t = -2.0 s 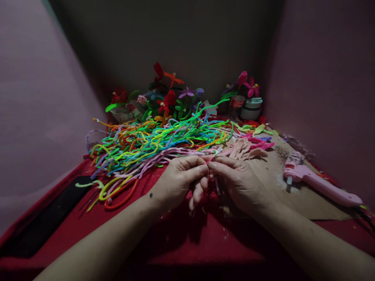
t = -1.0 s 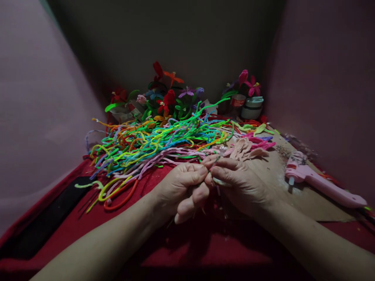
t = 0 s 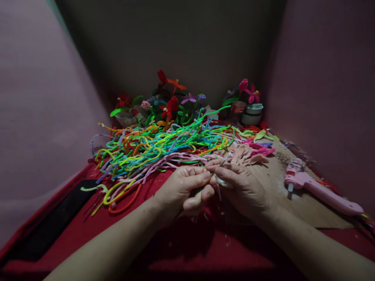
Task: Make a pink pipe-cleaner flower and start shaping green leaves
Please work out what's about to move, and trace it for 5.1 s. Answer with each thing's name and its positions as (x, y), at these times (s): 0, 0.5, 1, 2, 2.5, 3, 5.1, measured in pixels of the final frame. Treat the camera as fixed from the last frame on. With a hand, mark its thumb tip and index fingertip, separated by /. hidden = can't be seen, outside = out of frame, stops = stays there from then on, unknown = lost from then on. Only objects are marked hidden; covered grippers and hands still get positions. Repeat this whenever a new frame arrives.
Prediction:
green wire flower stem with pink tip: (211, 173) (211, 169) (208, 171) hidden hidden (196, 194) (200, 197)
scissors with yellow and red handles: (126, 193) (126, 193) (126, 193) (117, 197) (111, 200) (141, 238) (147, 193)
left hand: (213, 175)/(215, 184) (209, 172)/(207, 179) (205, 175)/(205, 181) (120, 201)/(120, 200) (104, 207)/(107, 208) (148, 252)/(153, 249) (150, 201)/(143, 207)
right hand: (215, 171)/(211, 168) (219, 167)/(219, 180) (214, 172)/(212, 178) unknown

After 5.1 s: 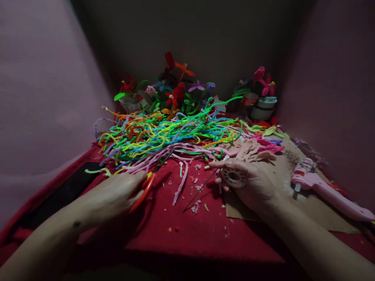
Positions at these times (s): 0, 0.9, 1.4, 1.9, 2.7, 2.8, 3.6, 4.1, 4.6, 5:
green wire flower stem with pink tip: (202, 188) (211, 162) (186, 178) (196, 188) (194, 187) (192, 185) (196, 193) (196, 195) (193, 202) (181, 215)
tape roll with white perforated core: (234, 176) (236, 176) (233, 178) (230, 180) (225, 182) (224, 183) (219, 187) (220, 187) (220, 186) (228, 189)
left hand: (151, 188)/(144, 193) (214, 161)/(208, 170) (204, 166)/(199, 170) (208, 167)/(209, 166) (210, 173)/(206, 176) (206, 168)/(203, 173) (207, 169)/(203, 174) (212, 177)/(212, 174) (212, 178)/(205, 189) (209, 203)/(199, 207)
right hand: (226, 165)/(213, 165) (227, 165)/(218, 165) (224, 166)/(215, 166) (215, 173)/(207, 174) (214, 181)/(203, 179) (216, 179)/(205, 177) (212, 185)/(206, 161) (211, 187)/(215, 153) (210, 187)/(214, 154) (210, 210)/(201, 206)

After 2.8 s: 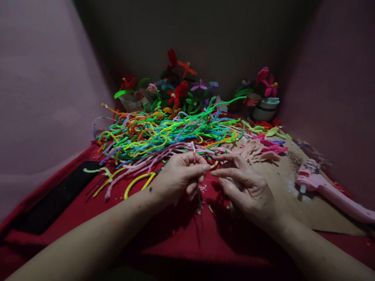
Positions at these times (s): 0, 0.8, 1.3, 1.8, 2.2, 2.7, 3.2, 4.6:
green wire flower stem with pink tip: (198, 186) (202, 194) (202, 196) (200, 203) (188, 217) (208, 194) (208, 183) (197, 188)
tape roll with white perforated core: (231, 183) (225, 187) (227, 187) (227, 187) (235, 190) (246, 193) (255, 196) (255, 196)
left hand: (212, 168)/(209, 174) (213, 169)/(209, 174) (219, 177)/(218, 174) (219, 179)/(212, 190) (216, 204)/(206, 208) (217, 180)/(221, 182) (213, 167)/(217, 173) (207, 160)/(207, 166)
right hand: (223, 180)/(211, 177) (218, 185)/(213, 160) (217, 188)/(222, 153) (216, 188)/(222, 153) (218, 211)/(211, 207) (236, 191)/(235, 190) (203, 198)/(198, 210) (250, 152)/(246, 147)

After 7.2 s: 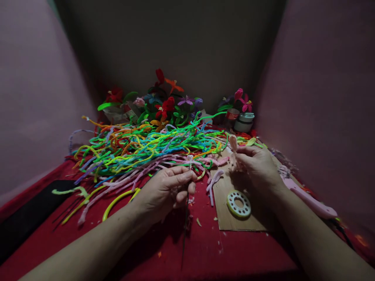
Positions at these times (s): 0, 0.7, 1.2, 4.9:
green wire flower stem with pink tip: (187, 205) (197, 198) (193, 198) (170, 179)
pink hot glue gun: (305, 195) (305, 195) (305, 195) (229, 169)
pale pink pipe-cleaner petal: (233, 144) (215, 173) (207, 179) (182, 148)
left hand: (193, 174)/(196, 179) (205, 190)/(204, 191) (202, 182)/(203, 181) (179, 158)/(178, 163)
right hand: (236, 156)/(232, 151) (206, 187)/(206, 183) (211, 175)/(212, 170) (222, 179)/(218, 171)

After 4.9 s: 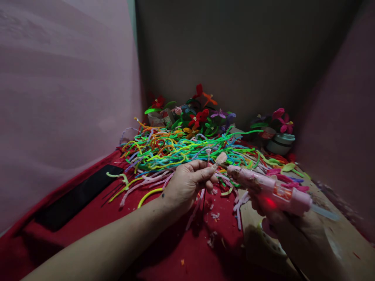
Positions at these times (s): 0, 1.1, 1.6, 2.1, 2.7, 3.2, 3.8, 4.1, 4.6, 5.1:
green wire flower stem with pink tip: (206, 187) (206, 187) (206, 188) (205, 185) (218, 205) (219, 205) (221, 202) (220, 202) (223, 201) (224, 200)
pink hot glue gun: (275, 194) hidden (274, 195) (314, 220) outside stops
pale pink pipe-cleaner petal: (221, 159) (222, 159) (221, 159) (221, 158) (239, 170) (250, 180) (247, 175) (244, 176) (243, 176) (237, 170)
left hand: (217, 168)/(214, 173) (217, 168)/(214, 173) (217, 169)/(214, 173) (217, 169)/(214, 170) (229, 182)/(226, 184) (235, 191)/(235, 193) (236, 200)/(230, 197) (237, 200)/(231, 191) (235, 199)/(233, 200) (237, 200)/(234, 200)

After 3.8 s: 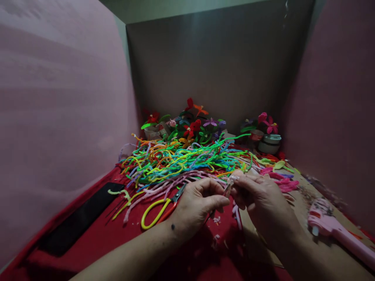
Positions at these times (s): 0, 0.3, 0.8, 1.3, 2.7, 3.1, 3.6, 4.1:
green wire flower stem with pink tip: (217, 205) (216, 205) (219, 203) (220, 202) (216, 206) (217, 211) (230, 218) (228, 212)
pale pink pipe-cleaner petal: (237, 176) (235, 177) (233, 178) (228, 173) (217, 168) (220, 173) (237, 185) (233, 182)
pale pink pipe-cleaner petal: hidden hidden hidden hidden (264, 180) (272, 176) (254, 199) (251, 202)
left hand: (230, 201)/(225, 198) (231, 201)/(226, 193) (229, 200)/(228, 201) (230, 200)/(228, 200) (224, 187)/(226, 195) (224, 191)/(228, 195) (237, 209)/(242, 222) (238, 208)/(242, 220)
right hand: (233, 177)/(237, 192) (231, 179)/(232, 192) (232, 180)/(232, 191) (226, 190)/(229, 195) (267, 179)/(266, 178) (280, 169)/(277, 169) (268, 197)/(266, 193) (306, 221)/(295, 204)

